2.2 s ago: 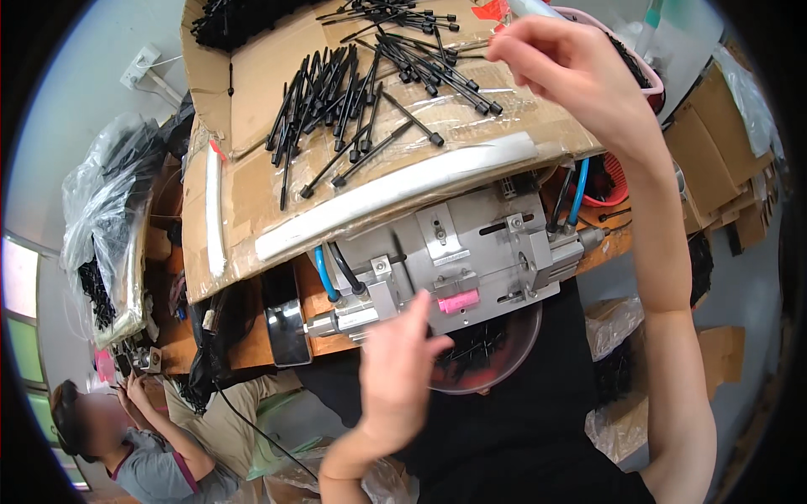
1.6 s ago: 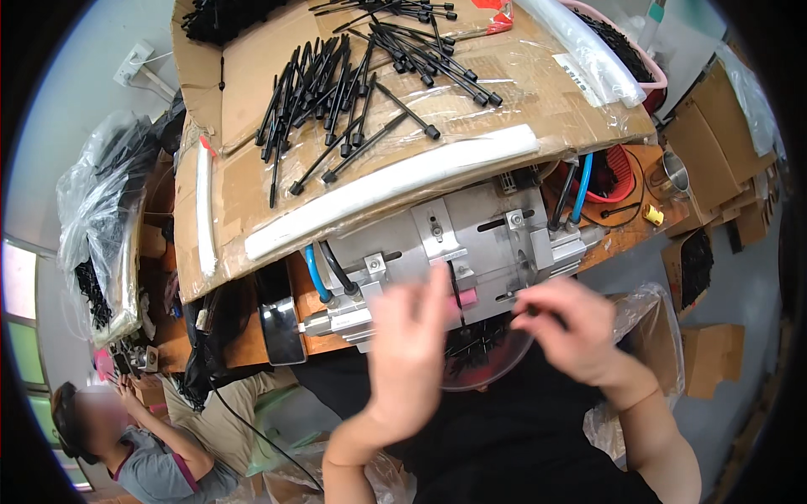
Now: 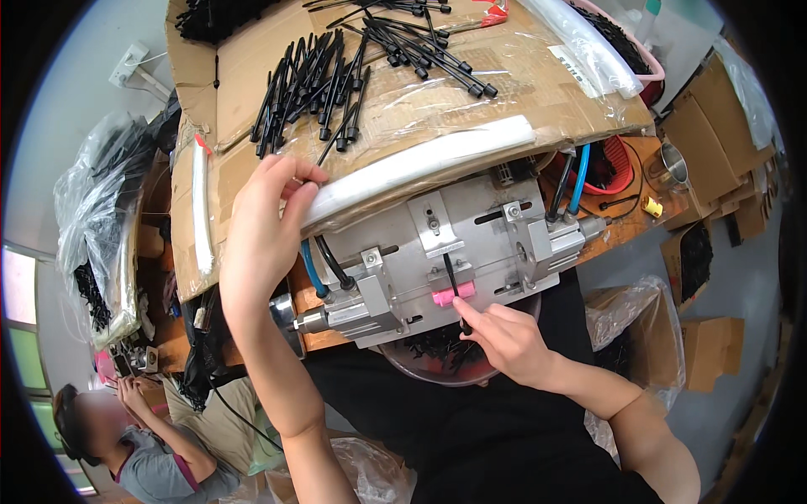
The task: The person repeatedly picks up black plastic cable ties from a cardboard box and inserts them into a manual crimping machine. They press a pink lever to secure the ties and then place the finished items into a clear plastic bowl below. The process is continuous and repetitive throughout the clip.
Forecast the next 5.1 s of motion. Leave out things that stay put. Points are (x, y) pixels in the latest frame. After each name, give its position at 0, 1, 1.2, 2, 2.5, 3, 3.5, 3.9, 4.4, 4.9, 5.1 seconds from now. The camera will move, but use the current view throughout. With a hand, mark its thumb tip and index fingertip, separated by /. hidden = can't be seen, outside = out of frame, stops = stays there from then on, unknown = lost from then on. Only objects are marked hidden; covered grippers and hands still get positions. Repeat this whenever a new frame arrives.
black cable tie: (328, 149) (456, 289) (456, 289) hidden hidden hidden hidden hidden hidden hidden hidden
black cable tie: hidden (509, 61) (505, 58) (506, 62) (506, 62) (506, 62) (506, 62) (506, 62) (506, 56) (526, 152) (471, 283)
black cable tie: (345, 116) (345, 116) (354, 86) (455, 274) (457, 301) hidden hidden hidden hidden hidden hidden
black cable tie: hidden (448, 68) (448, 68) (572, 11) (464, 284) (455, 300) hidden hidden hidden hidden hidden
black cable tie: (358, 106) (358, 106) (358, 106) (358, 106) (356, 99) (421, 265) (443, 276) hidden hidden hidden hidden
black cable tie: hidden hidden hidden (430, 74) (430, 74) (430, 74) (484, 132) (454, 282) (457, 315) hidden hidden
black cable tie: hidden hidden hidden (338, 100) (338, 100) (338, 100) (338, 100) (335, 102) (420, 270) (448, 273) (464, 291)
left hand: (307, 187)/(314, 175) (426, 291)/(438, 228) (353, 136)/(357, 111) (471, 336)/(464, 287) (347, 153)/(354, 127) (436, 343)/(435, 289) (449, 344)/(449, 290) (333, 137)/(330, 114) (438, 337)/(442, 292) (454, 340)/(456, 284) (404, 165)/(409, 127)
right hand: (473, 331)/(458, 299) (519, 83)/(521, 75) (506, 71)/(508, 58) (587, 23)/outside (488, 340)/(475, 299) (457, 204)/(474, 155) (503, 237)/(492, 202) (482, 337)/(463, 301) (497, 79)/(504, 50) (537, 253)/(535, 230) (490, 336)/(483, 301)

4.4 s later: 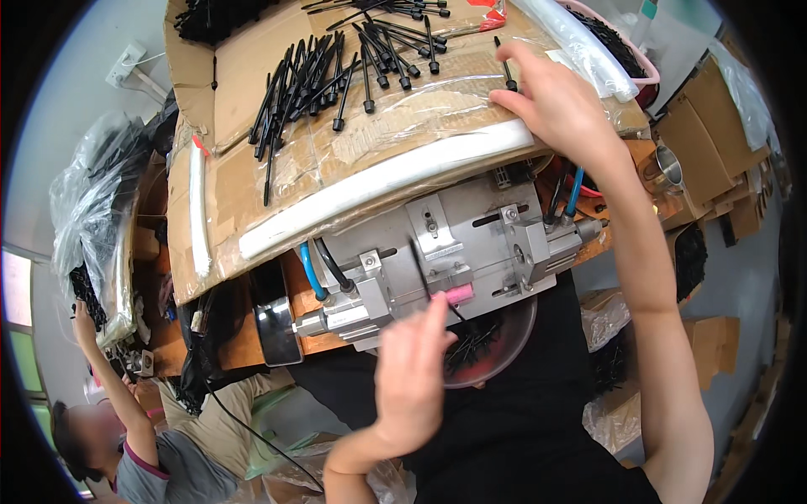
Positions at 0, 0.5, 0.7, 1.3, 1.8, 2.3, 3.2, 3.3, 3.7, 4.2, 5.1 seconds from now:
black cable tie: (504, 63) (524, 157) (469, 284) (453, 286) (465, 296) hidden hidden hidden hidden hidden hidden
black cable tie: (420, 271) (447, 274) (462, 292) hidden hidden hidden hidden hidden hidden hidden hidden
black cable tie: (366, 82) (366, 82) (366, 82) (370, 143) (444, 280) (450, 268) hidden hidden hidden hidden hidden
black cable tie: (344, 94) (344, 94) (344, 94) (344, 94) (344, 94) (344, 94) (416, 266) (452, 278) (445, 272) hidden hidden
black cable tie: hidden hidden hidden hidden hidden hidden (444, 8) (457, 1) (515, 254) (453, 279) hidden
black cable tie: hidden hidden hidden hidden hidden hidden (365, 121) (365, 121) (365, 121) (356, 131) (460, 285)
black cable tie: hidden hidden hidden hidden hidden hidden (418, 81) (418, 81) (418, 81) (418, 81) (489, 265)
left hand: (438, 337)/(442, 292) (452, 341)/(454, 285) (404, 168)/(410, 132) (366, 212)/(367, 185) (456, 353)/(453, 298) (459, 328)/(466, 273) (437, 340)/(426, 290) (459, 345)/(457, 302) (460, 334)/(456, 285) (371, 201)/(372, 177) (425, 218)/(425, 164)
right hand: (495, 85)/(502, 56) (533, 254)/(532, 231) (488, 337)/(481, 302) (470, 338)/(462, 301) (494, 326)/(498, 282) (533, 265)/(533, 227) (438, 15)/outside (451, 37)/outside (520, 289)/(522, 242) (466, 343)/(458, 300) (496, 330)/(492, 295)

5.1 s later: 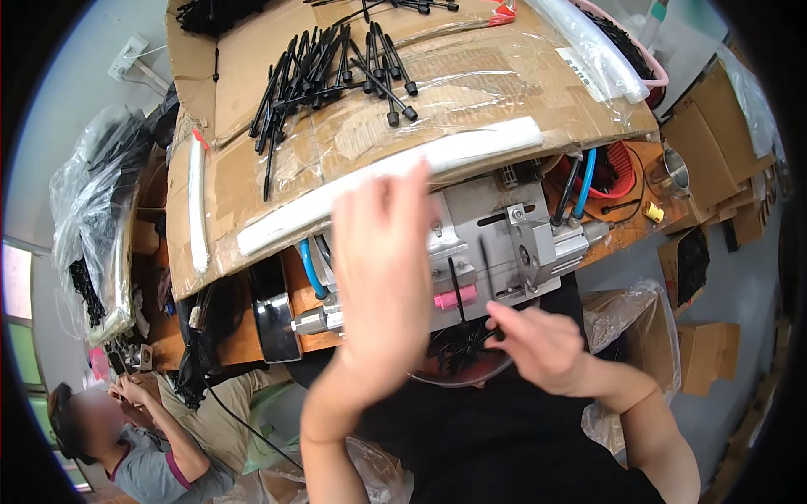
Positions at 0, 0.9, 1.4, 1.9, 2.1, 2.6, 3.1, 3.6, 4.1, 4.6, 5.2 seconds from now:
black cable tie: (386, 92) (448, 278) (457, 298) hidden hidden hidden hidden hidden hidden hidden hidden
black cable tie: (398, 63) (403, 64) (475, 282) (452, 274) hidden hidden hidden hidden hidden hidden hidden
black cable tie: (388, 94) (388, 94) (385, 89) (368, 199) (429, 286) (444, 277) (453, 290) hidden hidden hidden hidden
black cable tie: hidden hidden hidden (357, 106) (357, 106) (357, 106) (326, 169) (449, 276) hidden hidden hidden
black cable tie: hidden hidden hidden hidden hidden (371, 55) (407, 61) (585, 49) (447, 285) hidden hidden
black cable tie: hidden hidden hidden hidden hidden (349, 105) (349, 105) (349, 105) (342, 102) (440, 282) (459, 304)
black cable tie: hidden hidden hidden hidden hidden (365, 60) (365, 60) (365, 60) (365, 60) (367, 56) (471, 292)
left hand: (418, 220)/(417, 163) (456, 346)/(458, 302) (385, 146)/(392, 104) (371, 288)/(385, 260) (438, 364)/(443, 308) (445, 345)/(456, 292) (316, 236)/(320, 217) (465, 339)/(461, 297) (339, 147)/(338, 125) (452, 355)/(450, 302) (362, 156)/(361, 105)
right hand: (493, 336)/(490, 301) (392, 78)/(396, 68) (481, 343)/(480, 314) (461, 316)/(455, 265) (373, 97)/(377, 64) (473, 66)/(464, 62) (430, 68)/(431, 57) (581, 111)/(574, 82) (466, 342)/(450, 305) (388, 84)/(387, 80) (480, 342)/(470, 310)

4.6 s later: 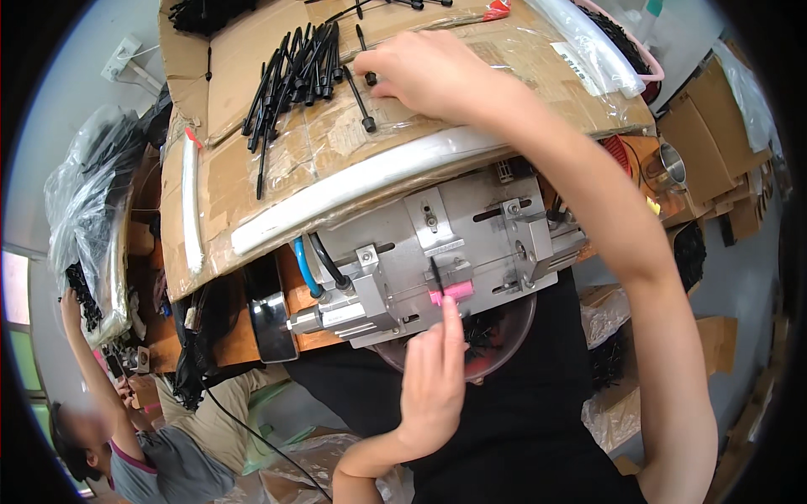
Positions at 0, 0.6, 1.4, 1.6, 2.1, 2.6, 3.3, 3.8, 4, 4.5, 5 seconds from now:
black cable tie: (438, 277) (457, 298) hidden hidden hidden hidden hidden hidden hidden hidden hidden
black cable tie: (357, 98) (357, 98) (446, 273) (447, 274) hidden hidden hidden hidden hidden hidden hidden
black cable tie: (364, 54) (468, 286) hidden hidden hidden hidden hidden hidden hidden hidden hidden
bunch of black cable ties: (291, 76) (291, 76) (291, 76) (291, 76) (293, 92) (381, 78) (397, 55) stops
black cable tie: hidden hidden hidden hidden hidden hidden (289, 120) (445, 268) (446, 269) hidden hidden
black cable tie: hidden hidden hidden hidden hidden hidden (360, 93) (527, 6) (615, 40) (453, 281) (446, 305)
black cable tie: hidden hidden hidden hidden hidden hidden (340, 116) (340, 116) (340, 116) (340, 116) (311, 152)
left hand: (450, 350)/(448, 296) (359, 152)/(358, 102) (456, 347)/(453, 289) (460, 340)/(455, 289) (265, 178)/(254, 161) (309, 145)/(301, 126) (268, 165)/(260, 139) (465, 336)/(454, 291) (463, 332)/(454, 288) (361, 160)/(337, 142) (340, 198)/(333, 181)
right hand: (385, 82)/(384, 78) (478, 337)/(468, 304) (503, 321)/(504, 277) (509, 323)/(509, 276) (248, 105)/(258, 97) (382, 68)/(354, 63) (382, 125)/(377, 116) (601, 33)/(540, 7) (673, 126)/(631, 92) (461, 343)/(458, 299) (488, 106)/(495, 75)

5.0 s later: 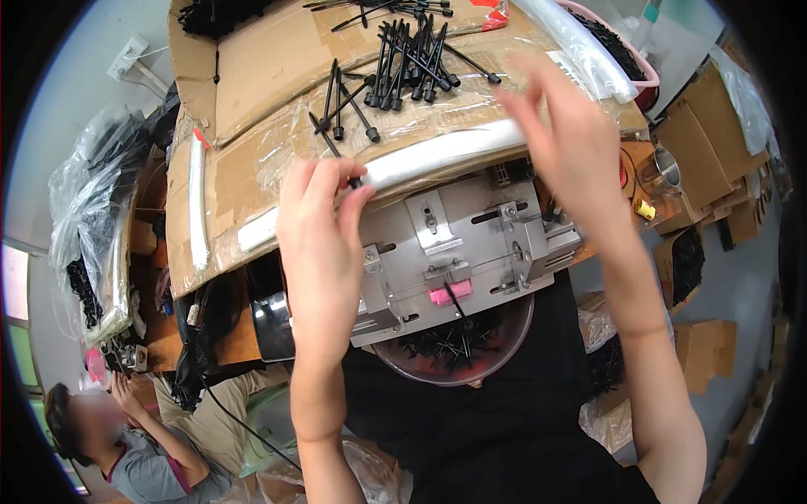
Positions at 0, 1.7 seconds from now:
left hand: (356, 192)/(351, 174) (301, 211)/(306, 190)
right hand: (501, 109)/(509, 80) (417, 124)/(415, 114)

